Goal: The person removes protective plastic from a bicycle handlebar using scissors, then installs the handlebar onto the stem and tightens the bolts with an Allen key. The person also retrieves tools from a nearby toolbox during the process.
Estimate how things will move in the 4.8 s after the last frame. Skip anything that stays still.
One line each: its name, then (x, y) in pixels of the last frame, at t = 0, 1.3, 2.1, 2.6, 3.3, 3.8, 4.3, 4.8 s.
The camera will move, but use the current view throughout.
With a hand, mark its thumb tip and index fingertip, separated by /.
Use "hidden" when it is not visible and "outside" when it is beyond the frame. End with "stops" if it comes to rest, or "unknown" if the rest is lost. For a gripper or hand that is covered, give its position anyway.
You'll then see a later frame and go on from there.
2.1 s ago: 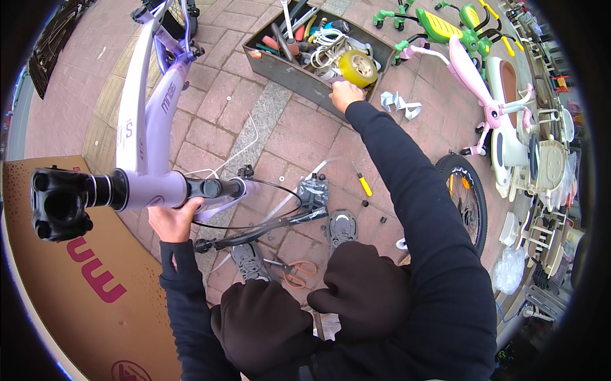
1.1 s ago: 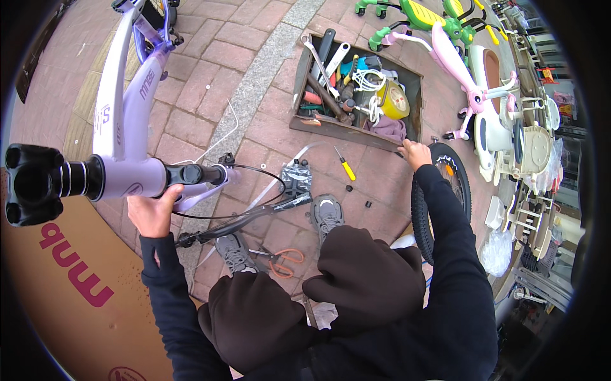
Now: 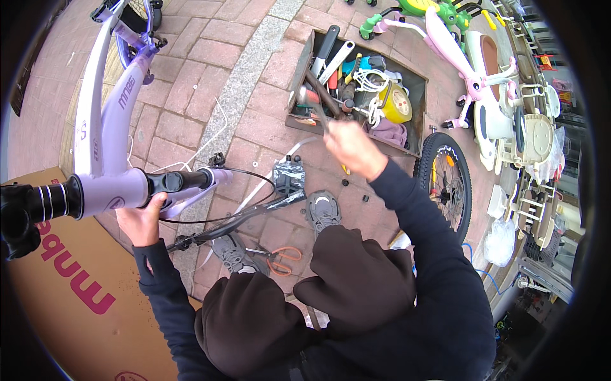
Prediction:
long silver combination wrench: (323, 119) (335, 176) stops
short silver wrench: hidden hidden (328, 100) (363, 120) (321, 163) stops
pair of large wrenches, one black-handled: (330, 55) (330, 55) (330, 55) (330, 55) (330, 55) (330, 55) (336, 54) (364, 72)
right hand: (330, 134)/(336, 134) (378, 151)/(375, 148) (327, 99)/(327, 103) (371, 111)/(367, 118) (350, 123)/(350, 117) (306, 102)/(309, 82) (323, 70)/(321, 67) (377, 73)/(377, 71)

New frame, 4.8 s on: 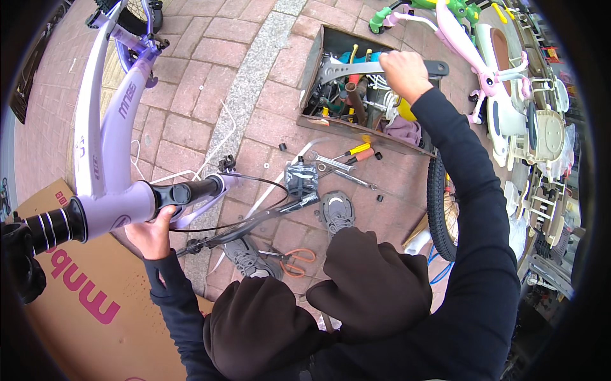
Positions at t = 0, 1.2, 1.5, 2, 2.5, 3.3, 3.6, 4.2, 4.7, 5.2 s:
lilac bicycle frame with fork and black stem: (107, 143) (105, 137) (102, 144) (104, 150) (104, 152) (105, 154) (105, 158) (108, 155) (109, 151) (107, 149)
pair of large wrenches, one black-handled: (377, 69) (264, 74) stops
left hand: (172, 205)/(139, 191) (168, 210)/(135, 197) (166, 214)/(134, 200) (171, 220)/(135, 203) (177, 223)/(140, 202) (179, 233)/(141, 214) (177, 240)/(136, 216) (182, 233)/(151, 208) stops
right hand: (390, 70)/(390, 68) (327, 70)/(326, 67) (315, 75)/(315, 71) (327, 86)/(328, 84) (320, 70)/(322, 69) (330, 65)/(329, 66) (323, 67)/(325, 67) (328, 69)/(332, 68) (340, 58)/(340, 60) (339, 67)/(339, 67)

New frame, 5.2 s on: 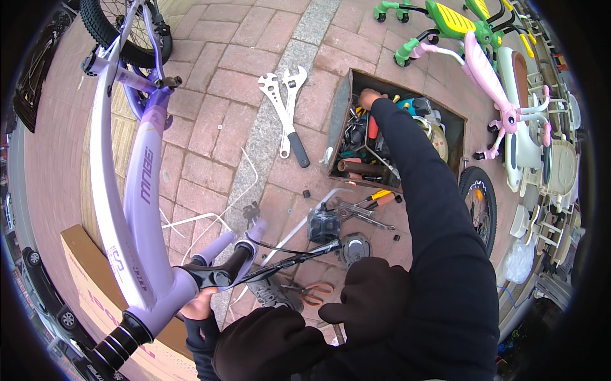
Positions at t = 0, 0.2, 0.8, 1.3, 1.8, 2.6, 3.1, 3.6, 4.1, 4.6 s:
lilac bicycle frame with fork and black stem: (130, 210) (130, 209) (130, 213) (131, 218) (127, 205) (129, 207) (128, 210) (129, 214) (133, 209) (145, 180)
silver Allen key: hidden hidden hidden hidden hidden hidden hidden hidden (370, 81) (384, 153)
left hand: (216, 291)/(182, 266) (216, 290)/(181, 267) (200, 288)/(182, 262) (217, 290)/(185, 265) (213, 287)/(175, 266) (212, 287)/(177, 265) (213, 287)/(171, 265) (212, 293)/(176, 264) (212, 276)/(175, 259) (220, 249)/(178, 236)
right hand: (362, 100)/(361, 99) (361, 101)/(361, 99) (354, 104)/(355, 103) (361, 93)/(361, 91) (353, 99)/(345, 93) (349, 108)/(348, 102) (348, 108)/(349, 103) (351, 106)/(352, 100) (360, 87)/(359, 88) (383, 144)/(370, 146)

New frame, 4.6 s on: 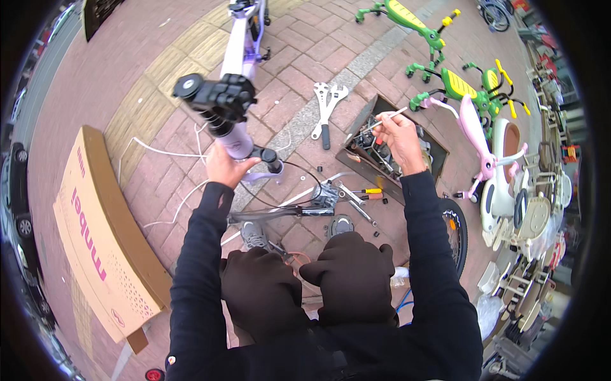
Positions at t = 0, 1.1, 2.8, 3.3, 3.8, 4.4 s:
lilac bicycle frame with fork and black stem: (237, 90) (230, 86) (230, 86) (230, 86) (230, 86) (220, 65)
silver Allen key: (384, 121) (267, 127) hidden hidden hidden (261, 57)
left hand: (256, 161)/(232, 139) (278, 138)/(270, 118) unknown
right hand: (384, 115)/(377, 117) (293, 145)/(262, 118) unknown

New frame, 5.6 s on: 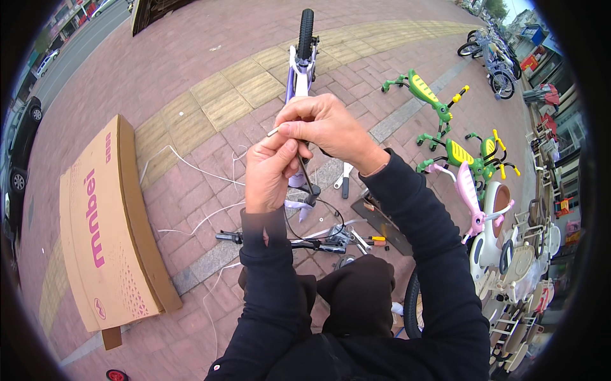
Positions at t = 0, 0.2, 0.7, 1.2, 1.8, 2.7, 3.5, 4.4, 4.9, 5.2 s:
lilac bicycle frame with fork and black stem: (300, 105) (300, 115) stops
silver Allen key: (284, 131) (279, 139) (282, 136) (283, 135) (284, 135) (283, 138) (295, 142) (258, 110) (278, 138) (307, 144)
left hand: (290, 136)/(302, 138) (284, 142)/(284, 143) (289, 139)/(289, 141) (284, 138)/(280, 140) (287, 134)/(281, 141) (283, 140)/(293, 158) (325, 165)/(323, 160) (232, 80)/(241, 93) (275, 145)/(280, 156) (313, 141)/(329, 153)
right hand: (284, 123)/(281, 124) (306, 105)/(305, 98) (308, 119)/(307, 113) (307, 121)/(306, 113) (306, 120)/(305, 114) (305, 115)/(304, 113) (305, 116)/(294, 116) (308, 119)/(293, 116) (310, 120)/(294, 117) (307, 119)/(293, 111)

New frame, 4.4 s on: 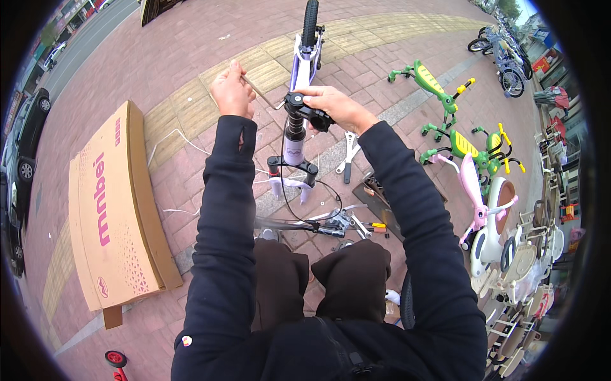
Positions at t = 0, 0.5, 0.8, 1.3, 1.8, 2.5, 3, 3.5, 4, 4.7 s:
silver Allen key: (258, 91) (278, 119) (302, 122) (307, 111) (281, 125) hidden hidden hidden (324, 95) (290, 108)
left hand: (234, 63)/(242, 75) (275, 125)/(280, 136) (307, 119)/(323, 130) (309, 100)/(319, 105) (285, 133)/(285, 134) (310, 167)/(288, 138) (310, 175)/(283, 141) (311, 175)/(286, 141) (288, 160)/(273, 131) (257, 121)/(270, 116)
right hand: (303, 99)/(290, 97) (306, 100)/(292, 98) (303, 99)/(291, 92) (303, 82)/(304, 85) (290, 111)/(289, 108) (304, 103)/(312, 117) (307, 107)/(307, 128) (315, 104)/(308, 115) (320, 97)/(318, 104) (295, 104)/(290, 107)

